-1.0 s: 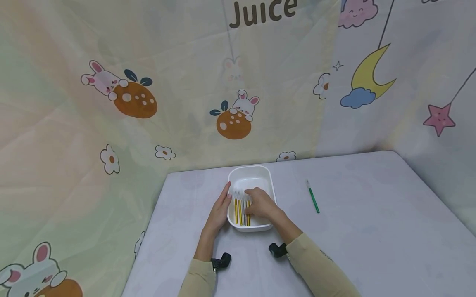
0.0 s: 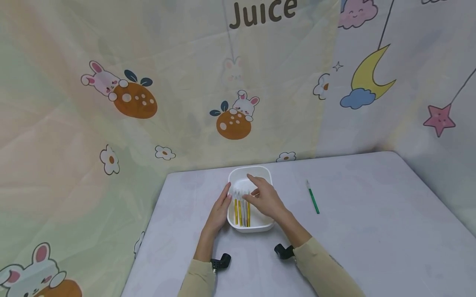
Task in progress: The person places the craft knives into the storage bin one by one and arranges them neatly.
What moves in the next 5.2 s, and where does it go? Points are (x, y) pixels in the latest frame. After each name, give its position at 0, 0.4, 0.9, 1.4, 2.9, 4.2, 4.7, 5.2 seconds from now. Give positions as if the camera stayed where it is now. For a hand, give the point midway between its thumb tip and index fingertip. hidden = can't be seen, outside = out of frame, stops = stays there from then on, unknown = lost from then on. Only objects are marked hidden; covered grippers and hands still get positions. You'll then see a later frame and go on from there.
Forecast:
right hand: (247, 186) (256, 181) (270, 178) (274, 179) (292, 176) (306, 179) (304, 186) (302, 188)

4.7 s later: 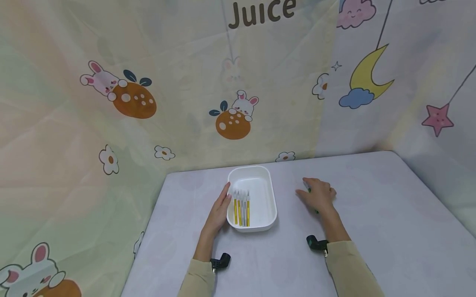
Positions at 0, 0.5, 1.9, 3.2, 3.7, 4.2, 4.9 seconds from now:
green craft knife: hidden hidden (297, 197) (280, 189) (271, 193) (264, 196) (256, 200)
right hand: (304, 185) (301, 187) (296, 181) (279, 175) (270, 179) (263, 183) (253, 187)

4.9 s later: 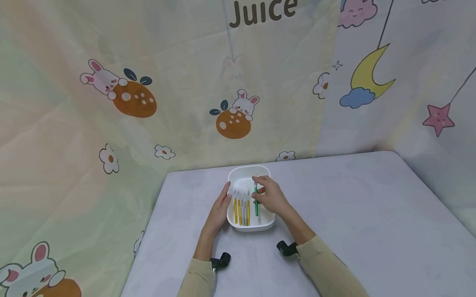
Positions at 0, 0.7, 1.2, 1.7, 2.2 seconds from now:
green craft knife: (257, 200) (252, 202) (253, 206) (254, 209) (252, 210)
right hand: (253, 187) (249, 191) (249, 196) (249, 200) (248, 201)

